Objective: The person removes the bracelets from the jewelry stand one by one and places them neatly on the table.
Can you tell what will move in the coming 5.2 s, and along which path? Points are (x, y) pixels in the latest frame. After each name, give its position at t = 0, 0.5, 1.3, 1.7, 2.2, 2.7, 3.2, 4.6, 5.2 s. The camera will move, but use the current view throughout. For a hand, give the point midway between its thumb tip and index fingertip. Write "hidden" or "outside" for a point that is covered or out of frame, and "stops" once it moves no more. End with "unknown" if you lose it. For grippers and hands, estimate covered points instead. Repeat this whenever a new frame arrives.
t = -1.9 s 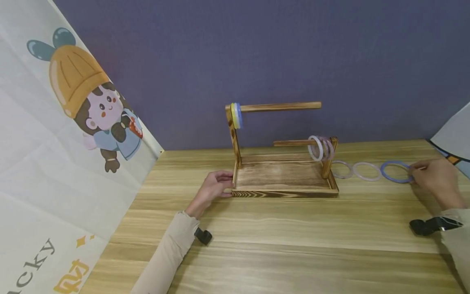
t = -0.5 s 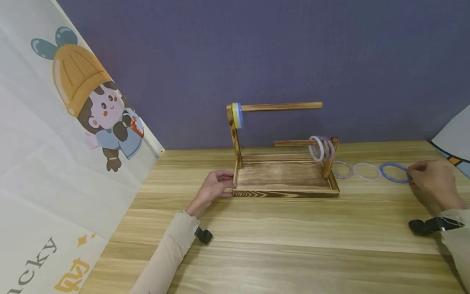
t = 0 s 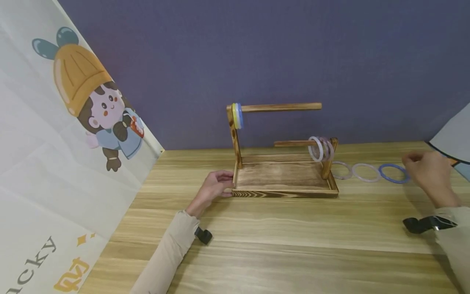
blue bracelet: (240, 116) (240, 116) (240, 116) (240, 116) (240, 116) (240, 116) (241, 113) (273, 109) (290, 107)
right hand: (413, 158) (387, 142) (316, 126) (283, 124) (257, 121) (243, 121) (242, 122) (273, 119) (291, 118)

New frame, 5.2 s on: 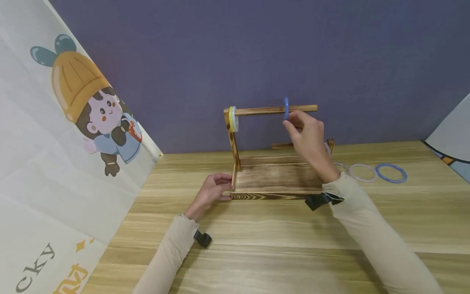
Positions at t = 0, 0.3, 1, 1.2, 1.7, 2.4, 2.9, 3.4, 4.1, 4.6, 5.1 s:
blue bracelet: (286, 109) (301, 111) (328, 109) (337, 113) (349, 127) (350, 159) (351, 175) (350, 184) (348, 191) stops
right hand: (288, 119) (301, 121) (331, 119) (341, 121) (358, 132) (364, 156) (366, 170) (364, 178) (360, 190) stops

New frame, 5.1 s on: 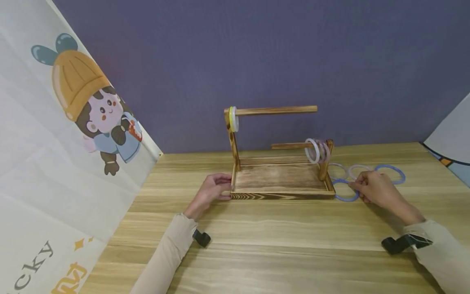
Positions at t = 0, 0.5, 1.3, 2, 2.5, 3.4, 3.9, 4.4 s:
white bracelet: (236, 119) (236, 119) (236, 119) (236, 119) (236, 119) (236, 119) (239, 116) (254, 113)
right hand: (358, 188) (357, 187) (350, 162) (285, 142) (252, 128) (235, 129) (238, 126) (253, 122)

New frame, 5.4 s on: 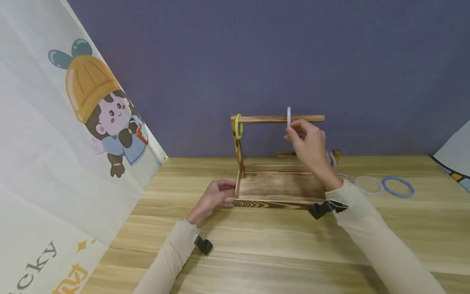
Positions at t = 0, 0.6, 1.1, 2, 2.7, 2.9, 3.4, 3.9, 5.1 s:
white bracelet: (289, 119) (312, 119) (332, 123) (372, 150) (375, 177) (376, 183) (386, 195) (385, 204) (382, 207)
right hand: (290, 127) (313, 128) (334, 131) (387, 156) (395, 172) (395, 178) (404, 189) (402, 200) (397, 204)

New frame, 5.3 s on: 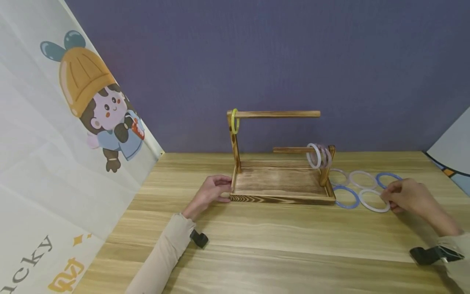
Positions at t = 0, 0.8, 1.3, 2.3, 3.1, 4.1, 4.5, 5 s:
yellow bracelet: (235, 121) (235, 121) (235, 121) (235, 121) (235, 121) (236, 120) (238, 119) (255, 114)
right hand: (388, 198) (389, 191) (373, 173) (307, 146) (258, 133) (235, 128) (240, 127) (256, 122)

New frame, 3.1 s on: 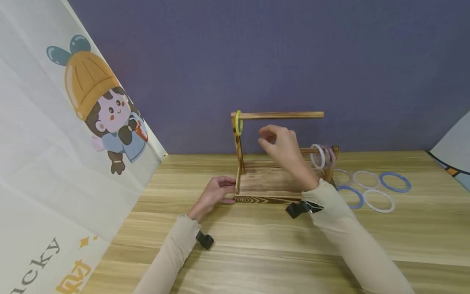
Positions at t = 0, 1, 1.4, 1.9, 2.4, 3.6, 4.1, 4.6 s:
yellow bracelet: (239, 123) (239, 123) (241, 123) (258, 117) (268, 119) (326, 113) (363, 125) (397, 146)
right hand: (261, 136) (238, 132) (243, 131) (259, 126) (273, 126) (335, 119) (375, 130) (416, 151)

